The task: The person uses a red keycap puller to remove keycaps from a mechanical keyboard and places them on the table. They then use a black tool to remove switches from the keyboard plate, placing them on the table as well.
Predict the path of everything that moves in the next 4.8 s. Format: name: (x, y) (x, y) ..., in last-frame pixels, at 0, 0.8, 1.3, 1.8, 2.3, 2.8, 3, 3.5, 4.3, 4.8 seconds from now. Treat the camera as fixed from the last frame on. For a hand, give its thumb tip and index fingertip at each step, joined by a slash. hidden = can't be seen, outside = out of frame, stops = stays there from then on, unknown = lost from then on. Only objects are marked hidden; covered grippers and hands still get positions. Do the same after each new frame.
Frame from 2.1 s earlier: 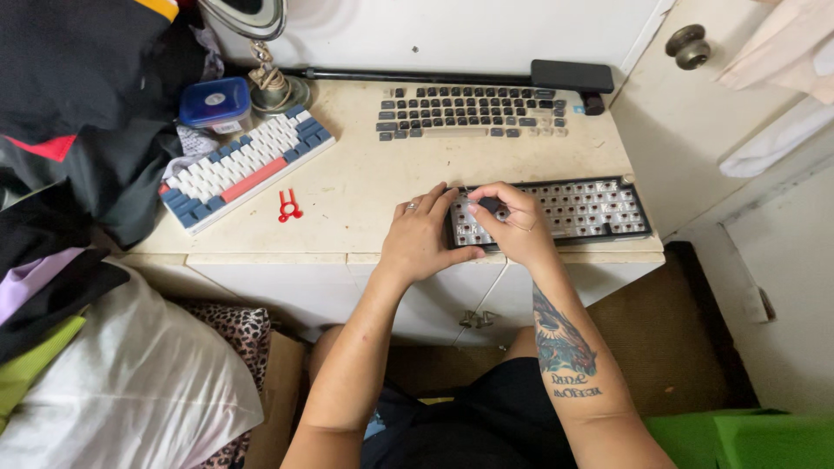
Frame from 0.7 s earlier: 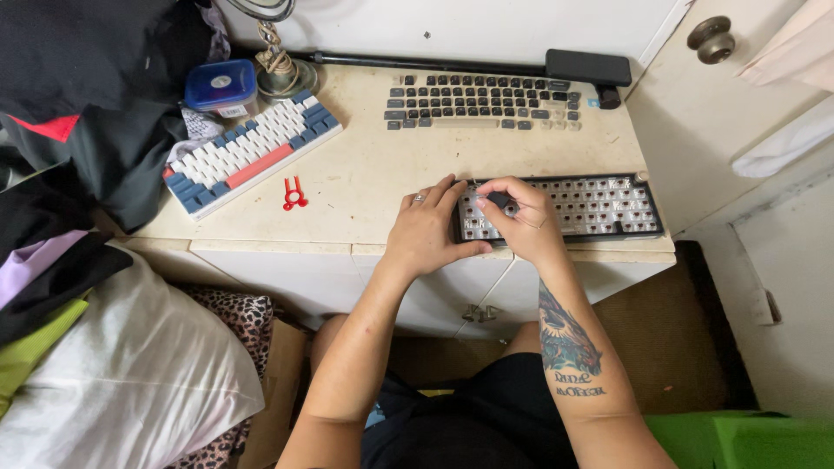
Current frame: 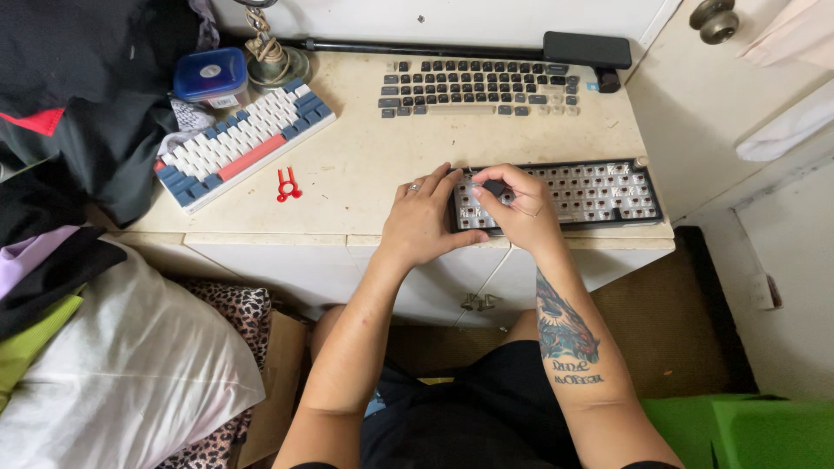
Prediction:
black switch puller with wire loop: (499, 190) (505, 174) (497, 178) (502, 178) (489, 175) (492, 175) (492, 172) (486, 164) (487, 156) (486, 165)
left hand: (485, 243)/(456, 169) (485, 244)/(444, 155) (484, 240)/(451, 165) (484, 235)/(453, 166) (486, 239)/(458, 166) (485, 237)/(456, 168) (484, 238)/(453, 167) (485, 238)/(454, 169) (486, 243)/(442, 157) (488, 243)/(444, 165)
right hand: (474, 192)/(477, 181) (485, 178)/(486, 165) (481, 187)/(475, 172) (484, 186)/(484, 166) (470, 182)/(466, 167) (471, 184)/(470, 169) (474, 180)/(472, 167) (467, 178)/(470, 165) (467, 172)/(471, 159) (465, 182)/(469, 170)

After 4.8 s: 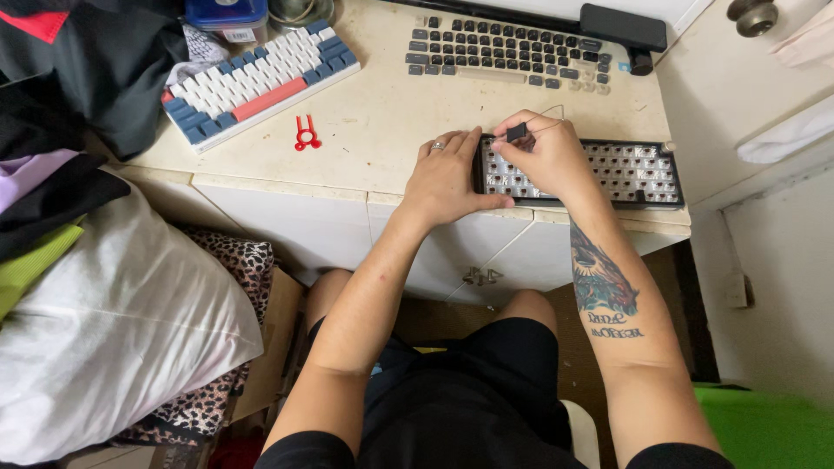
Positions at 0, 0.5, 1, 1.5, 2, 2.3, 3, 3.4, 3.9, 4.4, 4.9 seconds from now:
black switch puller with wire loop: (517, 132) (514, 126) (522, 138) (523, 148) (526, 146) (523, 142) (509, 118) (503, 121) (504, 118) (523, 103) (519, 102)
left hand: (510, 211)/(472, 127) (513, 211)/(476, 130) (509, 213)/(472, 130) (506, 216)/(480, 124) (505, 218)/(481, 125) (505, 218)/(480, 125) (508, 208)/(473, 132) (507, 210)/(471, 131) (506, 212)/(470, 132) (505, 212)/(471, 131) (488, 159)/(467, 114)
right hand: (493, 147)/(499, 134) (496, 145)/(500, 133) (498, 151)/(500, 137) (497, 153)/(501, 139) (499, 149)/(505, 135) (497, 152)/(500, 135) (489, 143)/(491, 134) (487, 147)/(489, 137) (483, 142)/(488, 135) (496, 129)/(500, 122) (490, 129)/(498, 122)

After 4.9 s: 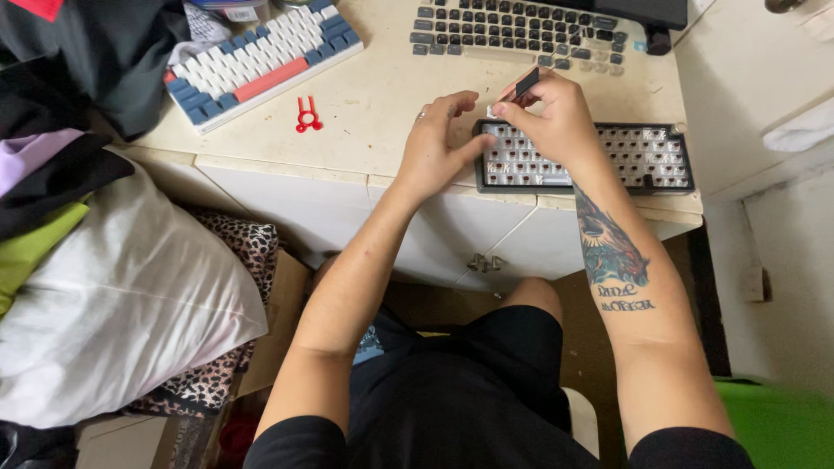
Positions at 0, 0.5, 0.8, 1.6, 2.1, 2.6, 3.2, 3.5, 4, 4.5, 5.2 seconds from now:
black switch puller with wire loop: (526, 82) (496, 76) (508, 57) (490, 85) (498, 78) (528, 62) (539, 132) (537, 133) (536, 122) (533, 122) (533, 110)
small white keyboard switch: (493, 111) (460, 104) (441, 78) (428, 52) (431, 49) (423, 58) stops
left hand: (493, 142)/(473, 95) (461, 109)/(457, 99) (438, 84)/(433, 77) (423, 56)/(427, 44) (427, 59)/(427, 35) (501, 152)/(491, 111) (518, 199)/(497, 119) stops
right hand: (496, 111)/(504, 104) (469, 104)/(469, 97) (479, 55)/(479, 62) (474, 79)/(479, 80) (483, 72)/(487, 73) (506, 65)/(513, 52) (522, 145)/(521, 128) (524, 146)/(522, 129) (520, 135)/(518, 119) (516, 136)/(515, 119) (512, 134)/(515, 121)

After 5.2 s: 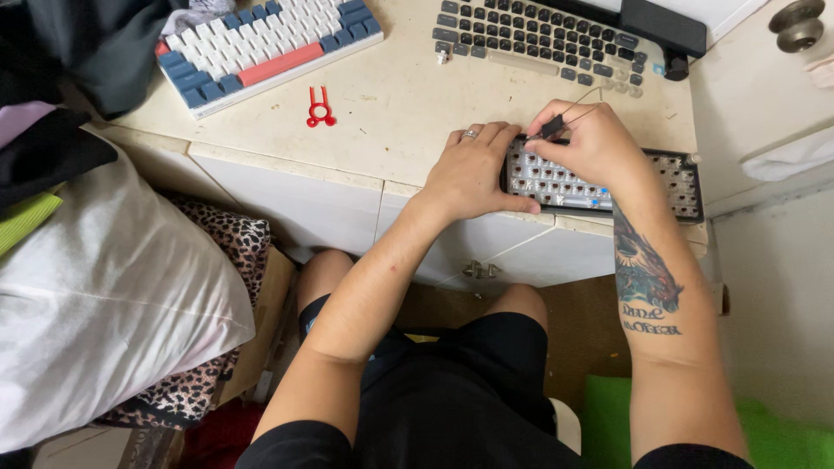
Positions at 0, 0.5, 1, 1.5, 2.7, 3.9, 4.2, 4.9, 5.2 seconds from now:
black switch puller with wire loop: (553, 126) (553, 126) (573, 110) (551, 63) (520, 85) (578, 86) (586, 143) stops
small white keyboard switch: (529, 145) (529, 145) (527, 128) (490, 73) (459, 51) (457, 58) stops
left hand: (533, 218)/(514, 126) (533, 216)/(515, 129) (524, 158)/(511, 106) (487, 80)/(484, 68) (454, 56)/(451, 51) (536, 205)/(511, 122) (532, 215)/(517, 122) (532, 218)/(518, 121) (540, 214)/(515, 120)
right hand: (528, 148)/(533, 135) (528, 148)/(535, 137) (537, 132)/(546, 118) (514, 78)/(523, 67) (502, 95)/(511, 87) (550, 89)/(560, 82) (556, 148)/(561, 140) (562, 139)/(567, 132) (562, 153)/(563, 135)

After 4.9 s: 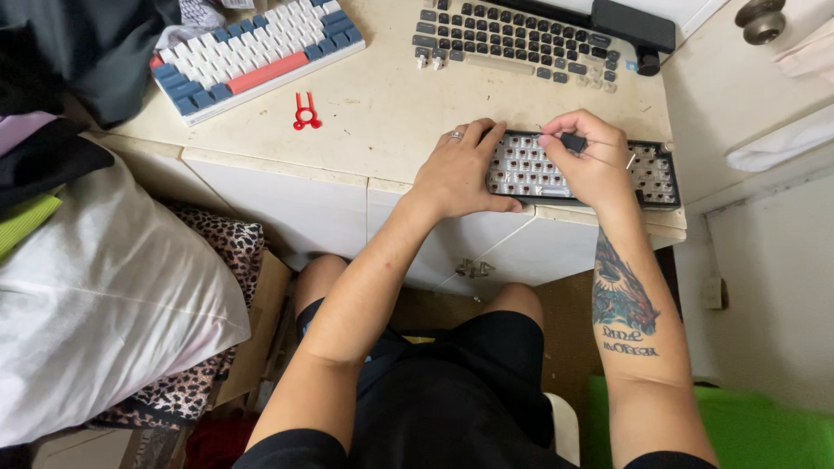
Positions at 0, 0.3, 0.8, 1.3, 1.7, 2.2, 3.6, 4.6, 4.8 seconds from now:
black switch puller with wire loop: (572, 142) (568, 144) (556, 143) (551, 137) (548, 124) (546, 123) (533, 135) (577, 139) (559, 135)
small white keyboard switch: hidden hidden hidden hidden (522, 142) (522, 142) (522, 142) (522, 143) (502, 138)
left hand: (516, 216)/(498, 122) (523, 211)/(496, 121) (522, 208)/(498, 121) (523, 209)/(497, 122) (523, 209)/(496, 122) (522, 209)/(498, 122) (516, 215)/(508, 142) (514, 175)/(505, 126) (504, 157)/(500, 140)
right hand: (541, 137)/(545, 130) (541, 151)/(541, 133) (532, 150)/(538, 139) (529, 145)/(534, 133) (526, 144)/(529, 132) (523, 145)/(527, 134) (515, 153)/(518, 146) (539, 151)/(551, 139) (522, 147)/(533, 136)

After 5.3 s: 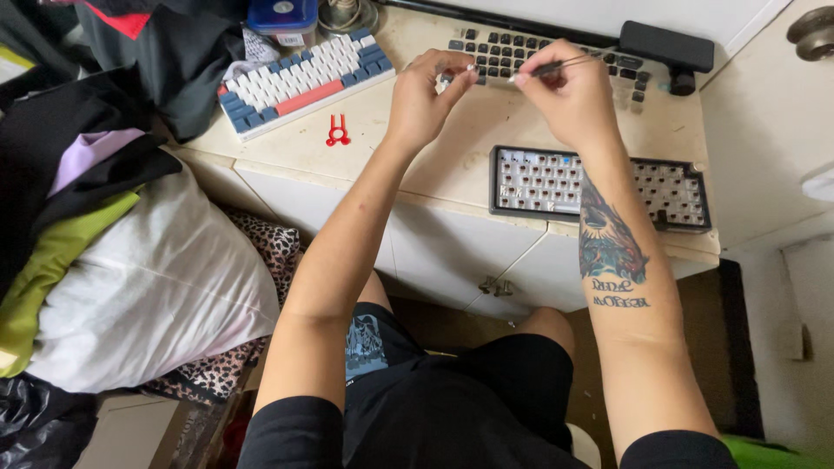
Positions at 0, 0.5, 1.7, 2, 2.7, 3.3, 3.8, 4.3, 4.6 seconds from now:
black keyboard without keycaps: (599, 189) (599, 189) (602, 189) (572, 182) (566, 177) stops
black switch puller with wire loop: (547, 69) (543, 88) (571, 129) (584, 142) (532, 150) (533, 138) (520, 134) stops
small white keyboard switch: (470, 69) hidden (473, 89) stops
left hand: (473, 79)/(469, 69) (481, 92)/(475, 87) (522, 224)/(519, 141) (491, 219)/(493, 137) (497, 210)/(489, 136) (496, 212)/(487, 137) (495, 210)/(494, 143) (495, 210)/(492, 153) (498, 209)/(495, 153)
right hand: (518, 76)/(527, 74) (530, 95)/(538, 91) (552, 137)/(554, 131) (564, 153)/(564, 141) (520, 163)/(520, 149) (511, 151)/(518, 140) (505, 153)/(511, 141) stops

